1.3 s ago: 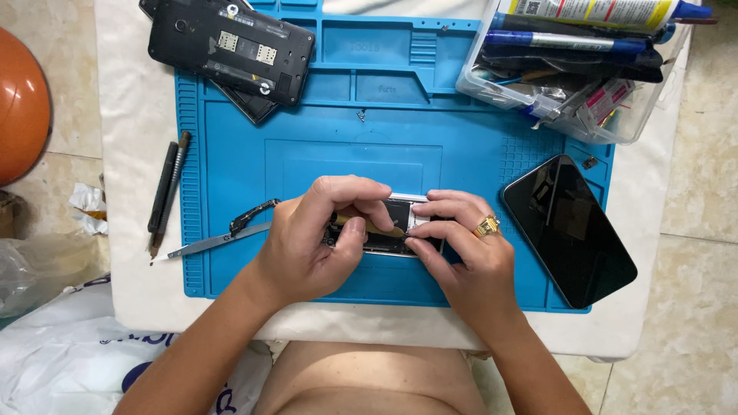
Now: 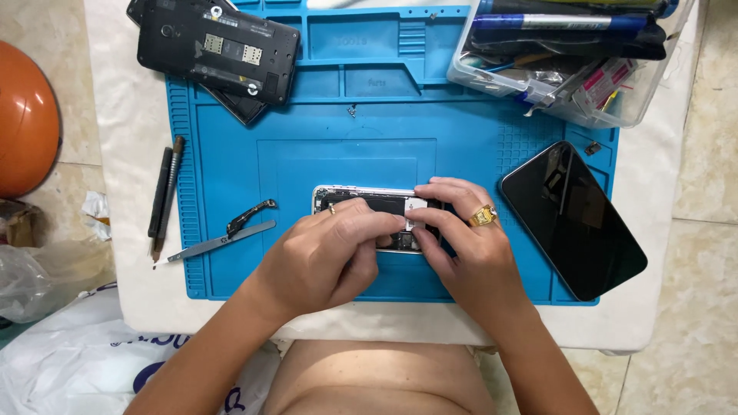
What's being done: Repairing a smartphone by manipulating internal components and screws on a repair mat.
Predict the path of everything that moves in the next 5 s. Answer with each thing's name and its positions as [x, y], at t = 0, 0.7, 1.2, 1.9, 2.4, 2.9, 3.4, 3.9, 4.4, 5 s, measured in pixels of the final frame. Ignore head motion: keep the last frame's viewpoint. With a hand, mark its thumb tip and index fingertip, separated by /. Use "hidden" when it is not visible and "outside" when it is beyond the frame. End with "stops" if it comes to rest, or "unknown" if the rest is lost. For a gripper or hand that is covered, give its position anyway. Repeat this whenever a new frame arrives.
small brass-colored screwdriver: [381, 240] hidden hidden hidden hidden hidden hidden [322, 172] [354, 216] [354, 216]
left hand: [373, 236]/[396, 223] [374, 227]/[407, 211] [417, 248]/[428, 251] [421, 243]/[443, 251] [420, 252]/[456, 244] [364, 222]/[400, 187] [311, 118]/[317, 80] [315, 156]/[325, 125] [346, 197]/[361, 172] [344, 197]/[359, 173]
right hand: [414, 222]/[411, 215] [415, 222]/[408, 214] [422, 224]/[413, 215] [413, 230]/[408, 218] [415, 228]/[406, 222] [410, 224]/[405, 221] [419, 230]/[405, 241] [411, 227]/[414, 201] [404, 234]/[413, 230] [407, 231]/[415, 232]

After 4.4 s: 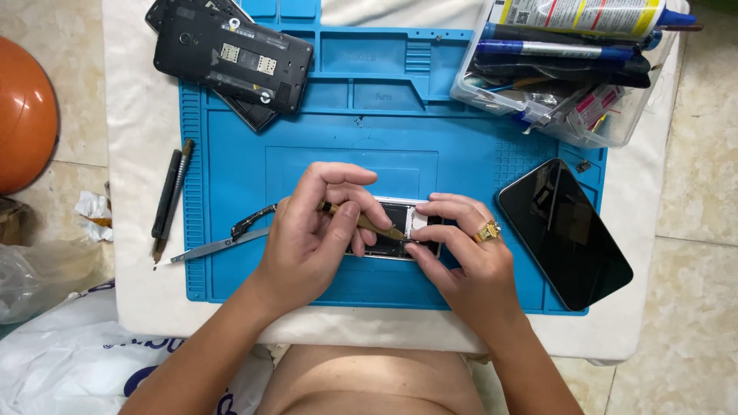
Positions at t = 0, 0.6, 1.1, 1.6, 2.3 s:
left hand: [357, 202]/[371, 180] [355, 203]/[369, 181] [356, 204]/[370, 182] [380, 259]/[399, 246] [400, 273]/[425, 262]

